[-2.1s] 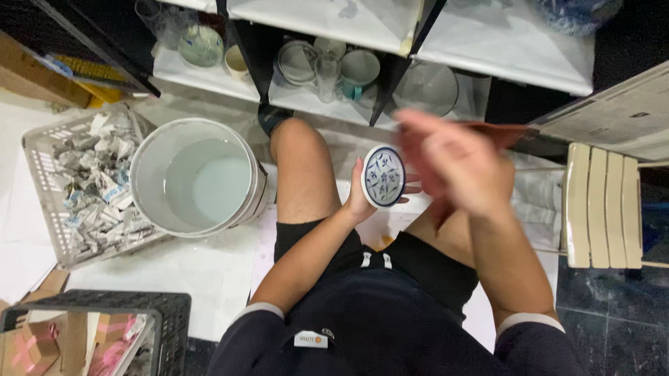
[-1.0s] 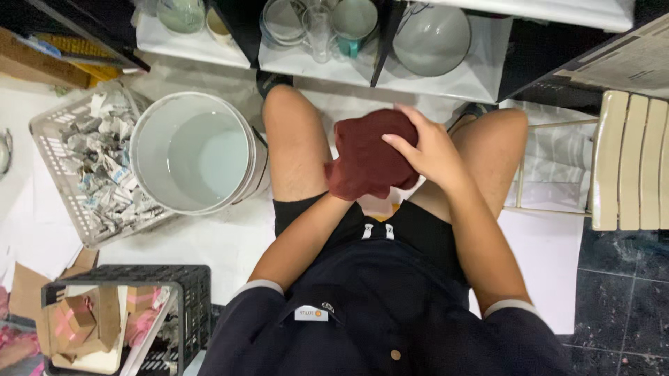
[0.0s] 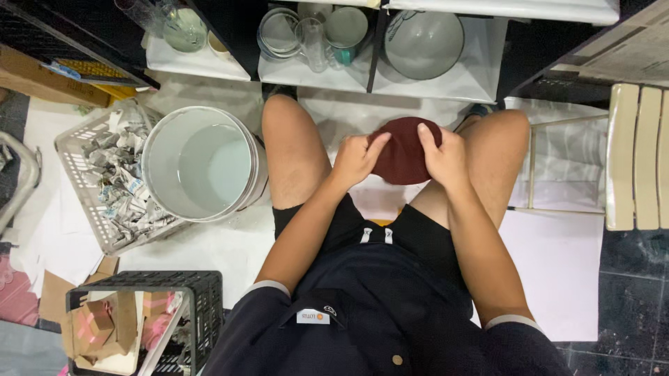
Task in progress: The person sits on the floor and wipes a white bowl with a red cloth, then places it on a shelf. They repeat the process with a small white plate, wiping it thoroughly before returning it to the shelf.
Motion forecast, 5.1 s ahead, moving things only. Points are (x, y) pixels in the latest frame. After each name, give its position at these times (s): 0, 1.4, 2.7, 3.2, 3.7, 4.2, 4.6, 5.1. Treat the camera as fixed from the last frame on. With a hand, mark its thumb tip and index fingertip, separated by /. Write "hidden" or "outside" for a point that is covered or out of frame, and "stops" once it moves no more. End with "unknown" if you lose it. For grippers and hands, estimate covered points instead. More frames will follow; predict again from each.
dark red cloth: (405, 150) (388, 129) (392, 149) (381, 136) (399, 150) (372, 127) (383, 132) (380, 133)
small white plate with blue floral pattern: hidden hidden (398, 156) (400, 154) (402, 152) (375, 127) hidden hidden
left hand: (385, 135)/(376, 146) (369, 132)/(368, 113) (388, 141)/(386, 135) (366, 118)/(368, 111) (386, 132)/(386, 133) (361, 124)/(356, 112) (379, 140)/(370, 120) (362, 128)/(369, 117)
right hand: (421, 130)/(422, 131) (401, 139)/(411, 115) (396, 147)/(402, 138) (395, 147)/(393, 141) (415, 139)/(416, 138) (407, 153)/(432, 106) (393, 148)/(397, 134) (408, 142)/(396, 132)

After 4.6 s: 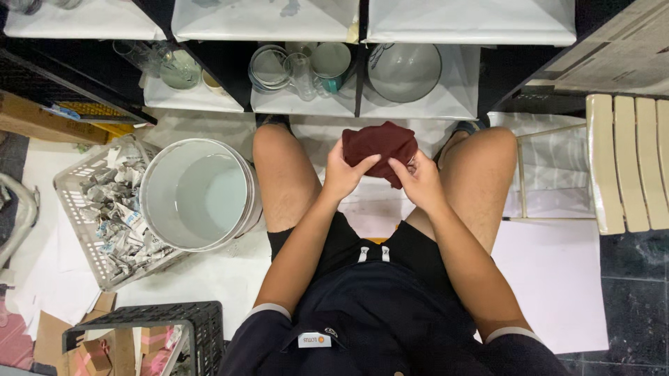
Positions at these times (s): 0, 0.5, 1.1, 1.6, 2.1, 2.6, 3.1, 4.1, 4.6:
dark red cloth: (379, 149) (377, 151) (374, 144) (385, 177) (385, 176) (378, 175) (375, 169) (381, 152) (395, 161)
small white plate with blue floral pattern: hidden hidden hidden hidden hidden hidden hidden (372, 160) (383, 169)
left hand: (376, 158)/(366, 139) (359, 147)/(365, 136) (355, 147)/(354, 134) (376, 164)/(373, 156) (369, 155)/(371, 148) (376, 163)/(374, 154) (365, 158)/(365, 144) (405, 198)/(394, 173) (375, 189)/(372, 201)
right hand: (390, 164)/(394, 151) (405, 158)/(393, 149) (410, 153)/(411, 131) (395, 160)/(397, 154) (393, 176)/(386, 166) (390, 162)/(393, 168) (381, 178)/(380, 158) (405, 145)/(395, 151) (426, 147)/(416, 142)

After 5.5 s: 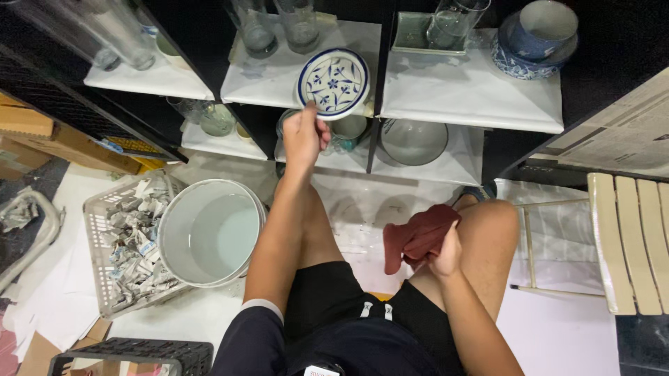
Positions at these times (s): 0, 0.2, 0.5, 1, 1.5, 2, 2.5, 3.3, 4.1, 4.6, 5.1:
dark red cloth: (420, 235) (417, 232) (443, 235) (459, 233) (450, 229) (363, 267) (275, 296) (372, 226) (354, 234) (341, 233) (348, 225)
small white plate with blue floral pattern: (333, 82) (339, 84) (338, 97) (338, 97) (338, 97) (338, 97) hidden hidden hidden hidden hidden
large white bowl with blue markings: (413, 140) (413, 140) (413, 140) (403, 159) (400, 182) (240, 235) (149, 272) (331, 222) (365, 221) (356, 222) (358, 224)
left hand: (310, 102)/(322, 127) (320, 96)/(330, 124) (361, 162)/(363, 184) (396, 159)/(396, 169) (382, 201)/(390, 202) (216, 260)/(218, 248) (165, 285)/(117, 288) (285, 229)/(296, 211) (326, 218)/(338, 205) (314, 219)/(330, 205) (321, 222)/(330, 204)
right hand: (456, 224)/(424, 220) (457, 229)/(433, 217) (480, 247)/(440, 227) (499, 244)/(474, 226) (491, 232)/(458, 217) (386, 255)/(349, 261) (290, 280)/(271, 279) (395, 254)/(388, 215) (356, 261)/(358, 246) (344, 278)/(341, 249) (349, 275)/(334, 229)

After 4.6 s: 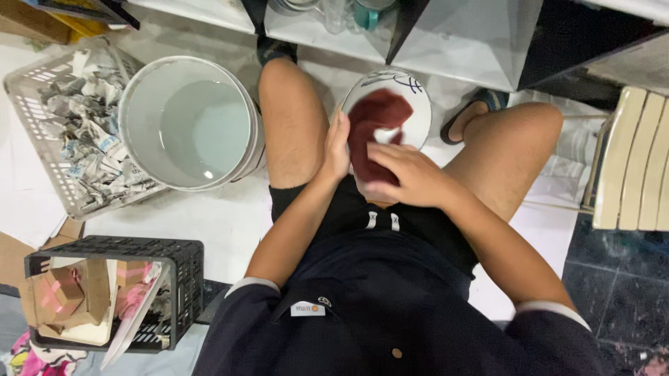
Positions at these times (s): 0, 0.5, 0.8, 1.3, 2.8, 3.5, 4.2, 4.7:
dark red cloth: (373, 131) (385, 120) (381, 152) (458, 182) (405, 143) (381, 179) (412, 176) (390, 145)
large white bowl with blue markings: (387, 117) (393, 121) (375, 114) (387, 125) (389, 181) (354, 130) (375, 138) (352, 162)
left hand: (342, 112)/(357, 95) (355, 116)/(360, 92) (322, 115)/(352, 103) (362, 128)/(383, 123) (382, 148)/(375, 123) (362, 132)/(380, 129) (373, 125)/(364, 110) (372, 145)/(392, 130)
right hand: (377, 183)/(371, 150) (380, 179)/(368, 125) (410, 187)/(387, 160) (479, 216)/(467, 175) (409, 161)/(382, 123) (366, 194)/(393, 165) (430, 160)/(417, 140) (393, 176)/(396, 135)

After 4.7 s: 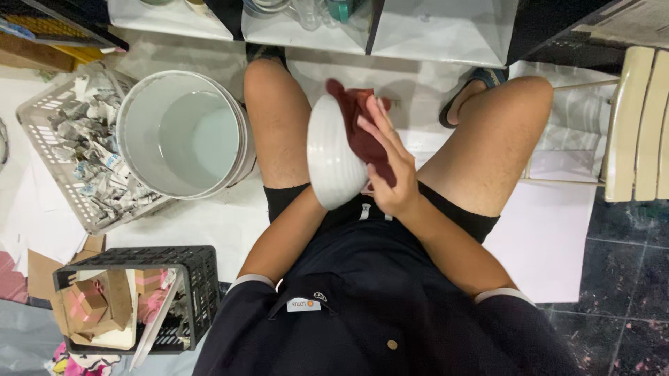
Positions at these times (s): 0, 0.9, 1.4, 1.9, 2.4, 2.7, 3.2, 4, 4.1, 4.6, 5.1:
dark red cloth: (363, 131) (464, 72) (309, 128) (334, 172) (386, 141) (387, 121) (349, 135) (363, 152) (369, 153) (402, 119) (411, 109)
large white bowl with blue markings: (337, 151) (342, 149) (318, 138) (291, 120) (319, 155) (338, 148) (326, 139) (308, 125) (310, 132) (363, 146) (385, 146)
left hand: (354, 132)/(375, 114) (307, 124)/(358, 89) (299, 135)/(331, 98) (308, 125)/(332, 122) (322, 129)/(341, 125) (335, 125)/(354, 122) (347, 124)/(366, 119) (358, 137)/(376, 132) (352, 135)/(370, 130) (381, 135)/(390, 128) (382, 124)/(374, 111)
right hand: (369, 162)/(367, 119) (483, 86)/(454, 55) (304, 228)/(291, 158) (335, 207)/(331, 173) (373, 199)/(367, 149) (395, 134)/(373, 112) (347, 202)/(315, 167) (351, 195)/(345, 168) (351, 193)/(357, 156) (417, 123)/(394, 106) (388, 168)/(407, 97)

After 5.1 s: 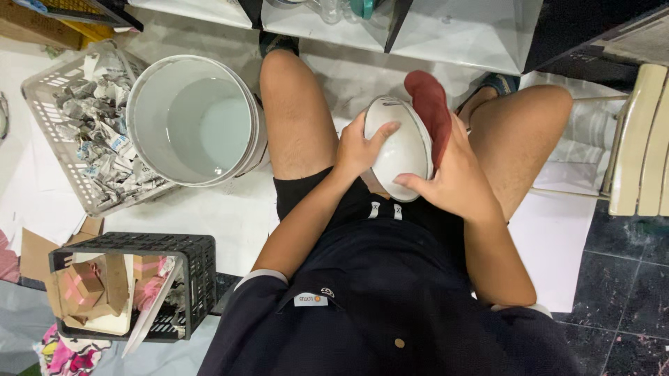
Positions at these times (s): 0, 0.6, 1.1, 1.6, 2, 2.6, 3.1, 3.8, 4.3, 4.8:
dark red cloth: (431, 113) (487, 115) (498, 101) (437, 116) (550, 89) (380, 129) (367, 141) (389, 152) (375, 119) (439, 149)
large white bowl with blue markings: (398, 148) (416, 132) (370, 140) (377, 121) (380, 120) (406, 126) (392, 119) (389, 141) (396, 132) (395, 140)
left hand: (395, 126)/(386, 112) (351, 112)/(382, 108) (342, 116)/(377, 108) (332, 119)/(364, 103) (333, 114)/(368, 101) (354, 111)/(395, 104) (353, 106)/(383, 107) (366, 116)/(395, 109) (368, 120)/(393, 111) (358, 130)/(384, 127)
right hand: (403, 171)/(427, 100) (460, 118)/(473, 95) (527, 111)/(517, 86) (500, 99)/(453, 94) (642, 63)/(597, 39) (374, 162)/(394, 114) (387, 172)/(377, 152) (394, 191)/(388, 177) (362, 181)/(361, 141) (467, 157)/(451, 137)

